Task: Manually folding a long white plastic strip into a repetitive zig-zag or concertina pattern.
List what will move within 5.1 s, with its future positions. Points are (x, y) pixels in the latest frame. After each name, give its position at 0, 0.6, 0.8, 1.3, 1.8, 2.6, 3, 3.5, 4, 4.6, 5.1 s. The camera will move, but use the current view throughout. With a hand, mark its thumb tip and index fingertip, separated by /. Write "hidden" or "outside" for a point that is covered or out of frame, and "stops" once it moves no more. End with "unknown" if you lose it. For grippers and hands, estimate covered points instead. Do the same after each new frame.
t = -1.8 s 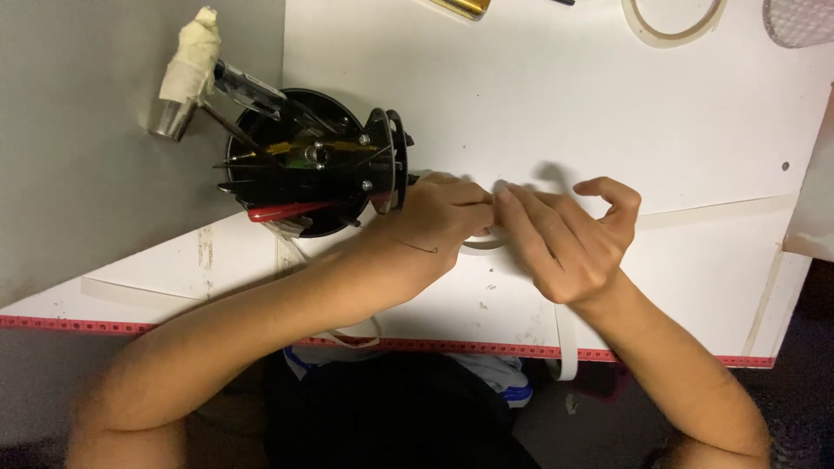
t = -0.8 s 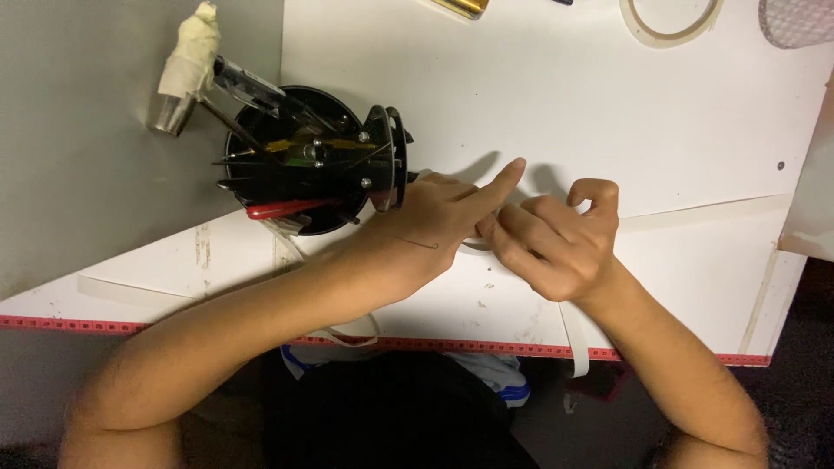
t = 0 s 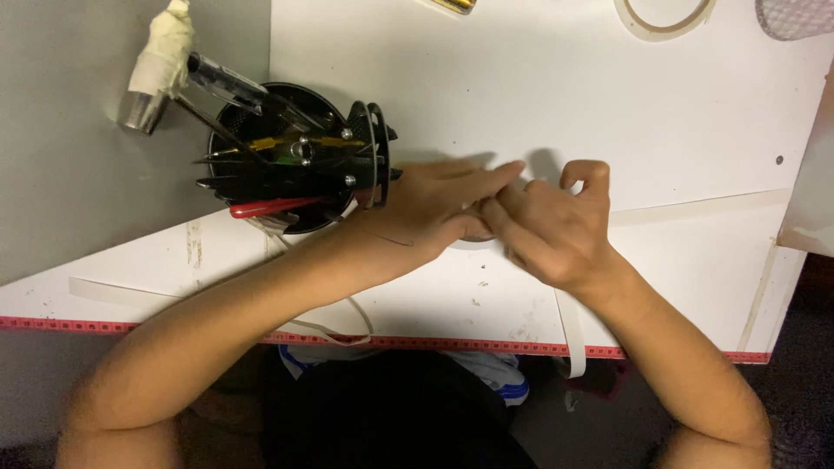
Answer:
white plastic strip with zig-zag folds: (480, 211) (493, 202) (494, 201) (505, 189) (551, 143) (572, 127) (630, 111) (671, 72) (575, 124) (539, 147) (513, 180)
left hand: (491, 232)/(514, 169) (487, 204)/(497, 196) (489, 202)/(492, 189) (489, 197)/(501, 181) (465, 162)/(496, 136) (471, 164)/(486, 125) (468, 164)/(489, 127) (479, 181)/(473, 178) (499, 200)/(504, 142) (488, 161)/(506, 154) (499, 182)/(504, 170)
right hand: (505, 191)/(487, 201) (534, 194)/(499, 197) (528, 188)/(498, 201) (499, 195)/(514, 172) (569, 121)/(577, 124) (622, 118)/(597, 117) (689, 97)/(679, 88) (765, 59)/(749, 70) (610, 121)/(606, 109) (567, 150)/(567, 132) (528, 177)/(526, 178)

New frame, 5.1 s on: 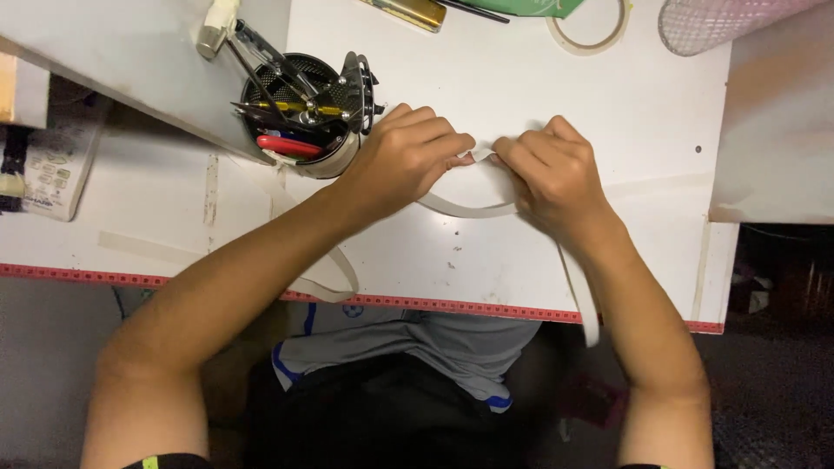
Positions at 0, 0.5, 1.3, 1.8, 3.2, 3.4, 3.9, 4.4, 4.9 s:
white plastic strip with zig-zag folds: (482, 154) (470, 159) (470, 164) (473, 166) (471, 164) (467, 167) (477, 162) (464, 180) (471, 180)
left hand: (471, 155)/(475, 145) (473, 157)/(475, 146) (463, 149)/(460, 166) (451, 152)/(458, 174) (468, 168)/(474, 173) (463, 165)/(468, 181) (461, 155)/(472, 175) (459, 163)/(472, 171) (459, 163)/(479, 169)
right hand: (494, 151)/(493, 153) (493, 144)/(482, 158) (486, 169)/(469, 165) (487, 167)/(479, 165) (478, 179)/(465, 187) (473, 178)/(463, 179) (496, 161)/(487, 167) (482, 175)/(471, 176) (482, 181)/(466, 182)

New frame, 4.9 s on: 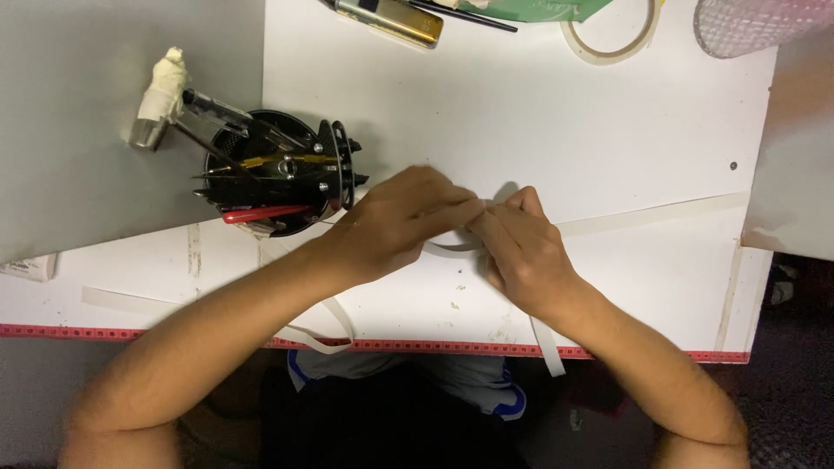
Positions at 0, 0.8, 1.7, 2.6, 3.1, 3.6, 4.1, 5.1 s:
left hand: (455, 211)/(477, 218) (444, 200)/(460, 226) (450, 213)/(460, 230) (439, 221)/(451, 249) (443, 217)/(453, 241) (442, 214)/(455, 241) (450, 215)/(464, 232) (452, 211)/(459, 235)
right hand: (482, 222)/(465, 220) (488, 214)/(472, 218) (478, 224)/(472, 240) (483, 224)/(468, 235) (491, 225)/(474, 235) (484, 219)/(471, 231) (477, 215)/(482, 225) (483, 213)/(490, 231)

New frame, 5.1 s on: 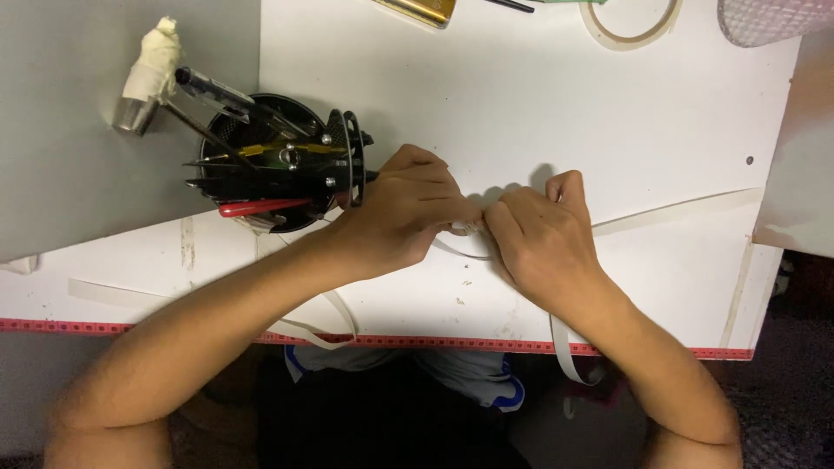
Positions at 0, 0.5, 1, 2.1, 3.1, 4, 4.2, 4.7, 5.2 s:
white plastic strip with zig-zag folds: (469, 227) (468, 222) (466, 226) (491, 198) (489, 196) (475, 206) (475, 207) (476, 210) (481, 216)
left hand: (461, 205)/(467, 229) (463, 200)/(465, 227) (455, 196)/(466, 226) (457, 190)/(492, 185) (457, 195)/(473, 169) (455, 201)/(485, 188) (458, 198)/(480, 200) (450, 197)/(482, 201) (455, 205)/(480, 217)
right hand: (492, 207)/(498, 225) (498, 222)/(489, 233) (471, 227)/(486, 230) (509, 200)/(517, 194) (497, 197)/(504, 189) (487, 199)/(482, 207) (481, 193)/(473, 200) (502, 199)/(476, 197) (515, 192)/(494, 213)

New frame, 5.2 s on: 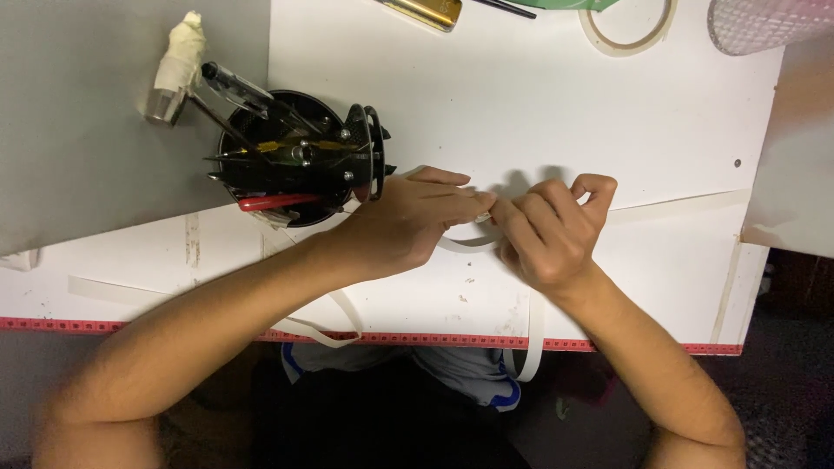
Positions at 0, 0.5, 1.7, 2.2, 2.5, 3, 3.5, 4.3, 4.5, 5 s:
white plastic strip with zig-zag folds: (486, 214) (483, 211) (504, 187) (486, 207) (480, 221) (491, 197) (477, 222) (473, 234) (476, 229) (513, 197)
left hand: (461, 203)/(485, 214) (483, 223)/(498, 191) (473, 202)/(482, 181) (473, 208)/(482, 206) (480, 217)/(475, 224) (477, 215)/(477, 214) (475, 234)/(465, 229) (477, 247)/(468, 234) (481, 241)/(466, 228) (482, 208)/(471, 207)
right hand: (519, 190)/(498, 210) (493, 197)/(494, 202) (526, 185)/(521, 178) (506, 208)/(495, 207) (507, 213)/(489, 220) (512, 196)/(506, 187) (518, 211)/(488, 220) (502, 223)/(481, 241) (506, 213)/(493, 239) (523, 210)/(524, 192)

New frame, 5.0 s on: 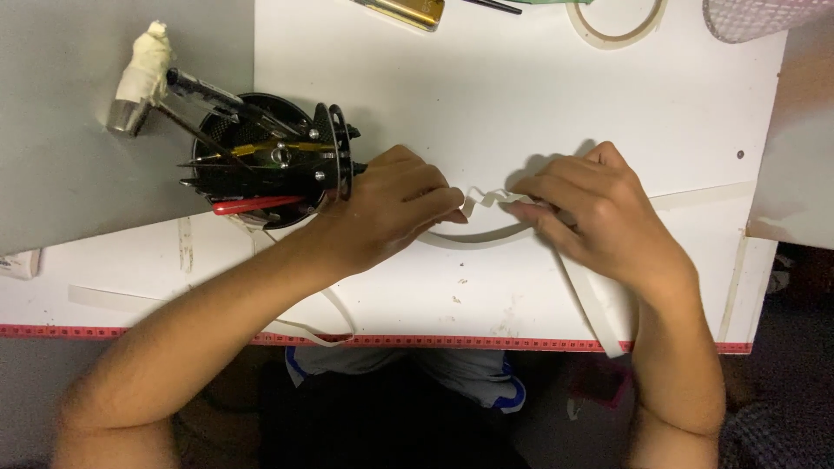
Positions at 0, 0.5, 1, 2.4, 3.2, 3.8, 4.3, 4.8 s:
white plastic strip with zig-zag folds: (502, 197) (604, 125) (632, 145) (494, 151) (487, 180) (542, 135) (519, 153) (521, 152)
left hand: (470, 208)/(458, 208) (447, 170)/(457, 166) (441, 161)/(454, 163) (526, 177)/(530, 142) (490, 133)/(487, 126) (431, 79)/(445, 53) (479, 115)/(490, 90) (488, 124)/(498, 138)
right hand: (513, 210)/(514, 191) (699, 113)/(674, 106) (711, 129)/(703, 137) (507, 179)/(511, 182) (494, 194)/(505, 228) (568, 151)/(574, 168) (524, 175)/(522, 160) (524, 182)/(507, 186)

